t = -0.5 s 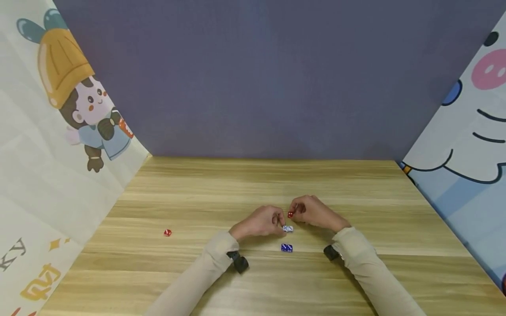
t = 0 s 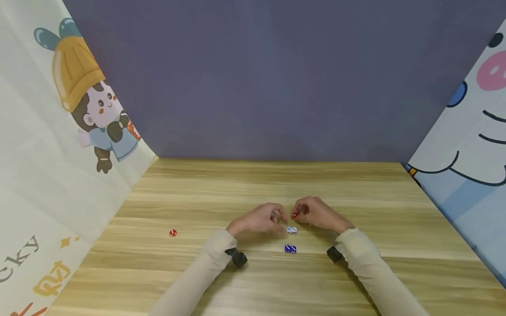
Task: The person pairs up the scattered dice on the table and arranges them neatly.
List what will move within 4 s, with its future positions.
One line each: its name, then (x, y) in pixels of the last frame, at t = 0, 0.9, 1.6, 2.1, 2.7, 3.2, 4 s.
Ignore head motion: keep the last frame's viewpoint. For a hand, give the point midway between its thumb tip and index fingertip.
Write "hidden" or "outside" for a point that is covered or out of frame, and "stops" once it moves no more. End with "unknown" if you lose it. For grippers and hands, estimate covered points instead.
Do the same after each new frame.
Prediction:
red die: (173, 233) (173, 233) (174, 232) (176, 230) (177, 227) (224, 207) (285, 214)
left hand: (288, 228) (183, 215) (172, 234) (174, 234) (174, 231) (222, 211) (284, 219)

